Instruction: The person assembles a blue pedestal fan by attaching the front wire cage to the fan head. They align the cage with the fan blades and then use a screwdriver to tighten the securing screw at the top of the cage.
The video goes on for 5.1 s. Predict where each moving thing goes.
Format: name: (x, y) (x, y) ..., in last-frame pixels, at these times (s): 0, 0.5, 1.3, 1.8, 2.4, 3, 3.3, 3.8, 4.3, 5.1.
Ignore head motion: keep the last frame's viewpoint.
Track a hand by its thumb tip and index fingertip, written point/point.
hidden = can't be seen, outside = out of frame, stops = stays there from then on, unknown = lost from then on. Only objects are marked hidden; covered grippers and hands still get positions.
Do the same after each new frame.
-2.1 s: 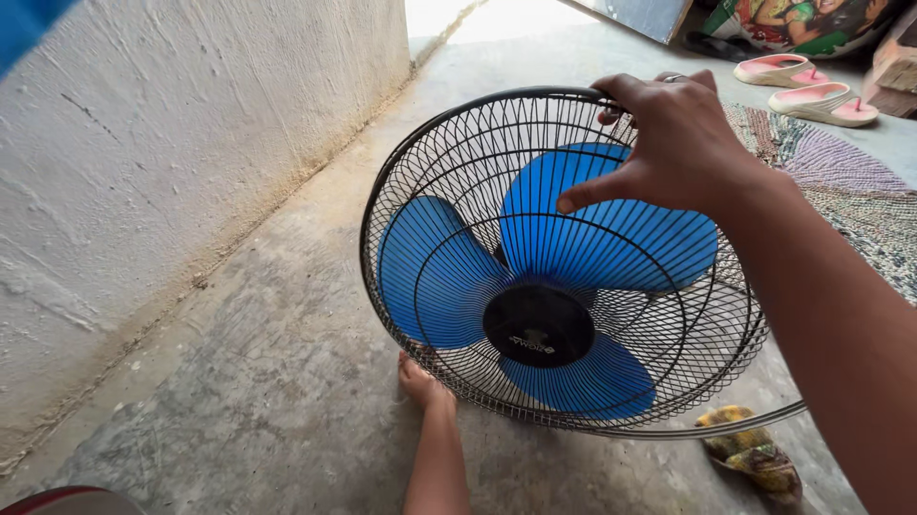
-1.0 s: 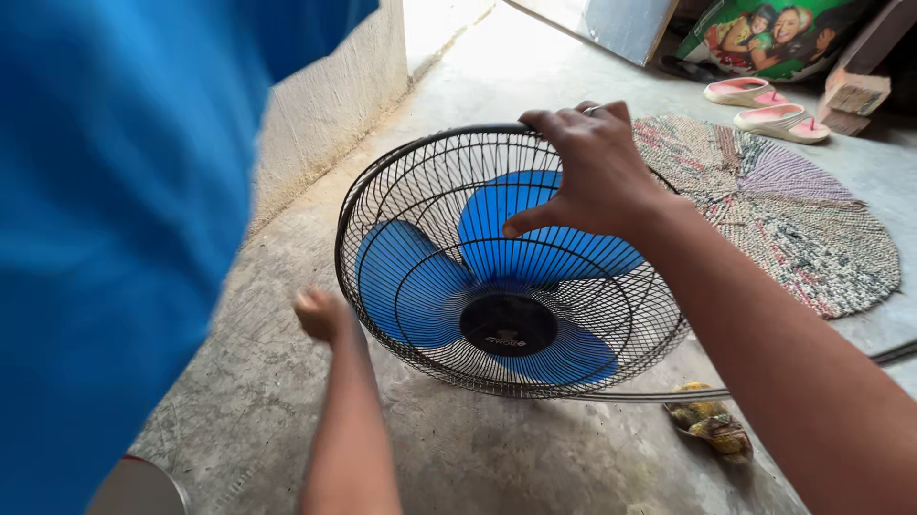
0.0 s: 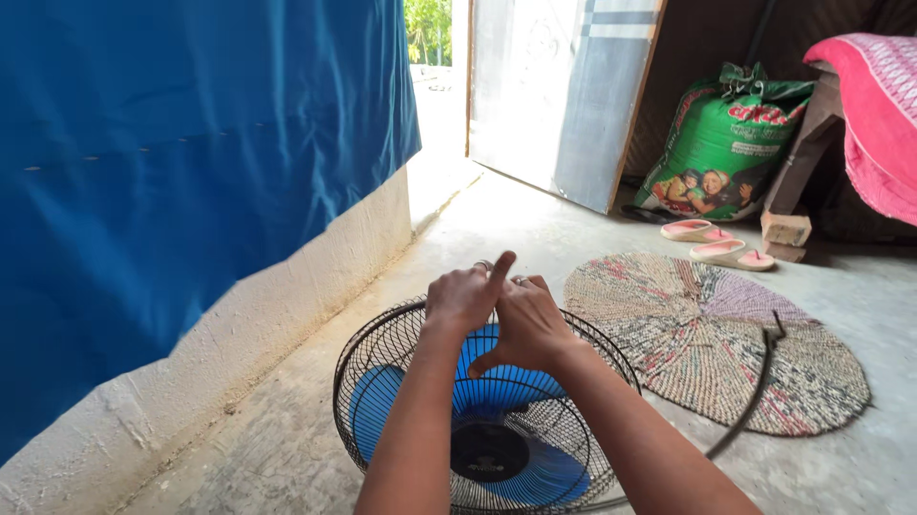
blue-bladed fan with black wire cage: (484, 418) (488, 420) (482, 422) (484, 422) (480, 425) (477, 426) (475, 429) (469, 427) stops
black cage rim clamp ring: (738, 426) (746, 434) (753, 449) (760, 472) (743, 447) (693, 449) (649, 421) (640, 421) (553, 326) (532, 311)
left hand: (512, 258)/(491, 286) (510, 268)/(503, 278) (503, 281)/(491, 300) (507, 272)/(492, 301) (523, 296)/(495, 305) (509, 330)/(464, 321) (513, 333)/(466, 324) (491, 324)/(443, 324) (494, 325)/(450, 299) (491, 319)/(454, 305)
right hand: (469, 382)/(484, 289) (482, 352)/(532, 244) (545, 309)/(548, 302) (547, 314)/(546, 303) (542, 316)/(538, 304) (726, 338)/(827, 353) (683, 312)/(648, 333) (663, 308)/(647, 346) (571, 345)/(570, 335) (545, 326)/(540, 315)

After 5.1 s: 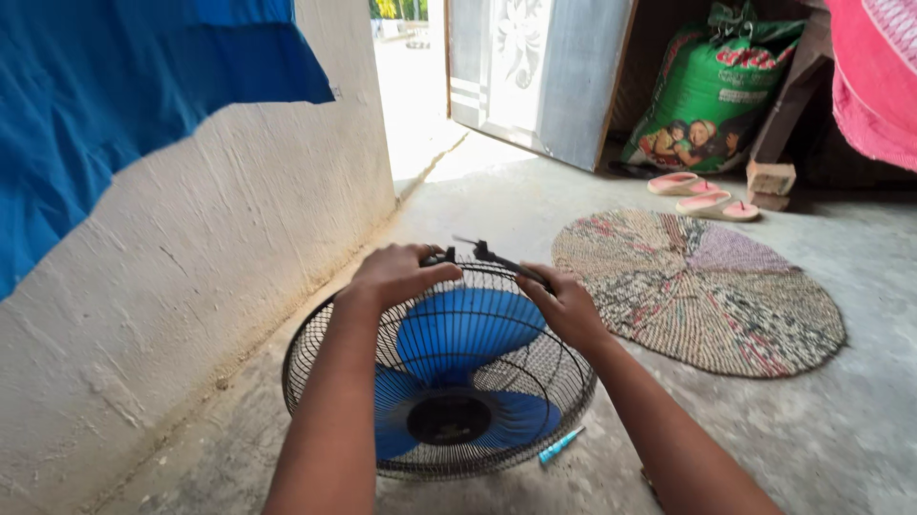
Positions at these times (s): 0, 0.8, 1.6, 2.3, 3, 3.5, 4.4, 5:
black cage rim clamp ring: (507, 265) (495, 257) (479, 261) (492, 258) (482, 256) (480, 256) (479, 258) (485, 264)
right hand: (519, 278)/(517, 269) (504, 271)/(511, 267) (488, 270)/(478, 252) (498, 269)/(493, 251) (489, 268)/(482, 249) (489, 265)/(482, 250) (492, 271)/(481, 250) (504, 283)/(494, 256)

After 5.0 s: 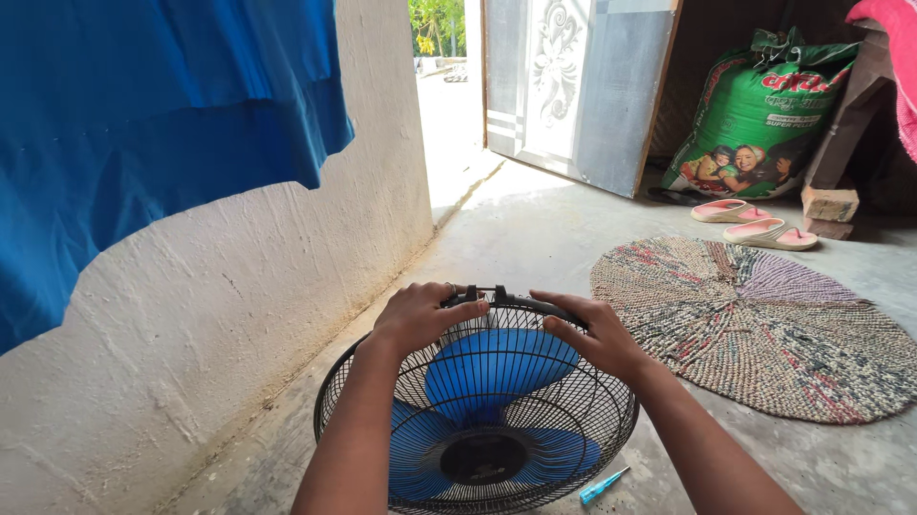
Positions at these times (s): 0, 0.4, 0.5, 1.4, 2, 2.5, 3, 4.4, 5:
blue-bladed fan with black wire cage: (480, 421) (477, 424) (476, 425) (476, 425) (475, 428) (479, 424) (489, 421) (476, 421) (461, 417)
black cage rim clamp ring: (521, 303) (515, 307) (516, 308) (521, 316) (523, 318) (519, 311) (538, 307) (556, 328) (524, 322)
small turquoise screwdriver: (603, 485) (603, 485) (603, 485) hidden hidden hidden hidden hidden outside
left hand: (489, 316)/(458, 314) (479, 316)/(452, 315) (478, 317)/(452, 316) (482, 356)/(457, 317) (485, 353)/(465, 312) (427, 381)/(416, 310) (458, 362)/(437, 290) (505, 319)/(484, 305) (431, 311)/(420, 302)
right hand: (541, 324)/(531, 296) (543, 316)/(541, 327) (543, 320)/(537, 322) (528, 381)/(527, 316) (526, 382)/(523, 315) (528, 373)/(525, 313) (543, 367)/(540, 314) outside/(596, 485) outside

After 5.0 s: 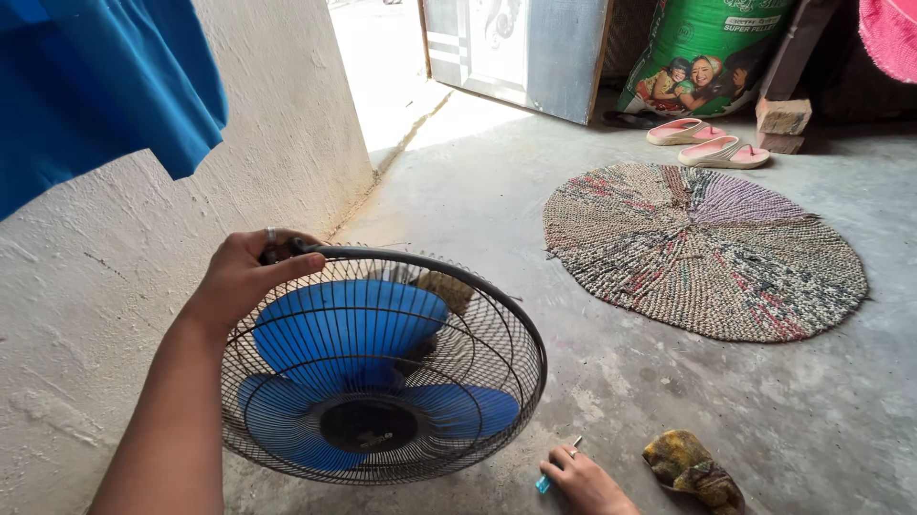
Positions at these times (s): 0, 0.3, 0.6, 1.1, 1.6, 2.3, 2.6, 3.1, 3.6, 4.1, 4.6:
black cage rim clamp ring: (444, 267) (431, 259) (431, 259) (436, 254) (433, 251) (444, 266) (444, 264) (443, 269) (445, 271) (447, 276) (449, 280)
small turquoise screwdriver: (555, 469) (565, 385) (548, 371) (561, 369) (534, 329) (468, 236) (473, 233) (458, 240) (443, 244) (435, 255) (436, 255)
left hand: (324, 265)/(316, 254) (304, 266)/(294, 264) (306, 265)/(295, 261) (315, 266)/(304, 261) (344, 258)/(328, 252) (410, 275)/(393, 258) (412, 275)/(393, 256) (413, 281)/(393, 257) (413, 280)/(394, 258) (415, 289)/(396, 263) (420, 292)/(401, 270)
right hand: (557, 477)/(540, 461) (551, 399)/(550, 380) (526, 369)/(522, 347) (547, 358)/(534, 352) (540, 308)/(532, 302) (501, 208)/(481, 226) (470, 213)/(469, 228) (449, 252)/(449, 233) (444, 257)/(448, 239) (448, 259)/(457, 265) (451, 266)/(463, 253)

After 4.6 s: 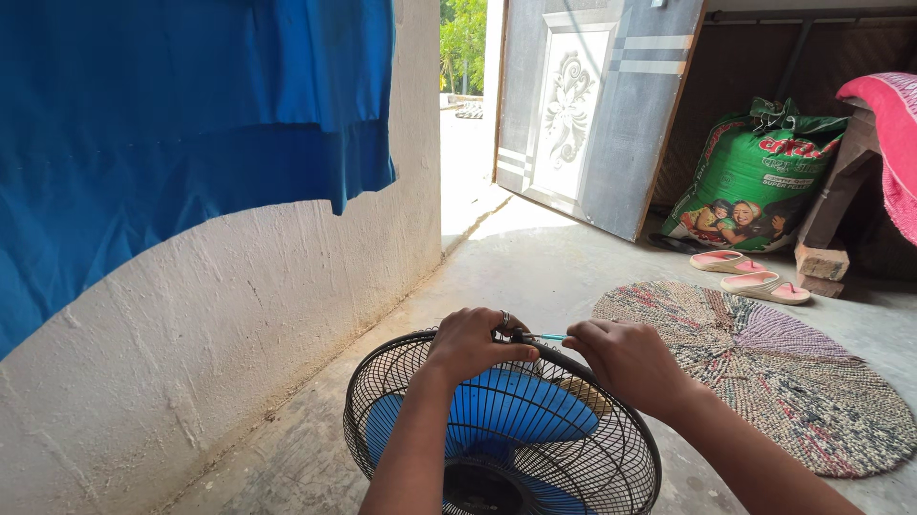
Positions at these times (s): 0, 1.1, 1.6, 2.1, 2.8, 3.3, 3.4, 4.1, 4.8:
black cage rim clamp ring: (562, 359) (571, 364) (574, 366) (576, 365) (573, 365) (613, 395) (625, 412) (575, 354) (561, 345)
small turquoise screwdriver: (555, 338) (559, 342) (564, 344) (567, 342) (559, 349) (588, 328) (565, 330) (564, 342) (593, 332)
left hand: (541, 365)/(517, 345) (549, 368)/(529, 346) (555, 372)/(532, 323) (557, 372)/(531, 324) (559, 372)/(537, 335) (571, 373)/(538, 307) (571, 369)/(537, 293) (562, 364)/(517, 289) (580, 401)/(520, 372)
right hand: (569, 348)/(576, 339) (567, 340)/(580, 373) (572, 349)/(577, 351) (568, 352)/(586, 346) (569, 356)/(569, 359) (559, 350)/(561, 331) (550, 344)/(550, 330) (543, 414)/(545, 317) (599, 414)/(571, 344)

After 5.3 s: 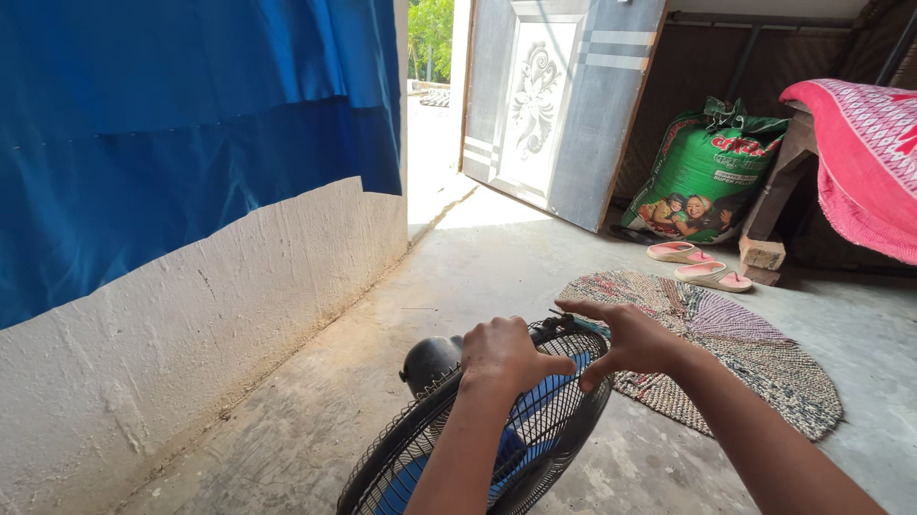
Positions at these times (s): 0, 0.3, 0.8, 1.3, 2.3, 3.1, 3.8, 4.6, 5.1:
blue-bladed fan with black wire cage: (502, 436) (509, 428) (454, 412) (461, 409) (480, 414) (476, 422) (463, 426) (451, 430) (455, 427)
black cage rim clamp ring: (556, 328) (567, 317) (518, 301) (536, 302) (563, 310) (545, 325) (521, 351) (480, 340) (507, 364)
small turquoise screwdriver: (577, 320) (612, 303) (565, 320) (550, 314) (632, 297) (563, 306) (536, 347) (526, 340) (520, 344)
left hand: (576, 378)/(519, 360) (572, 358)/(514, 352) (547, 334)/(497, 341) (560, 333)/(507, 333) (583, 345)/(523, 335) (513, 364)/(469, 345) (456, 354)/(465, 316) (455, 298)/(458, 326) (467, 296)/(470, 325)
right hand: (588, 392)/(557, 305) (583, 331)/(585, 290) (562, 330)/(553, 301) (560, 337)/(554, 317) (609, 277)/(614, 302) (554, 371)/(544, 301) (502, 386)/(522, 355) (496, 364)/(521, 337) (539, 363)/(524, 334)

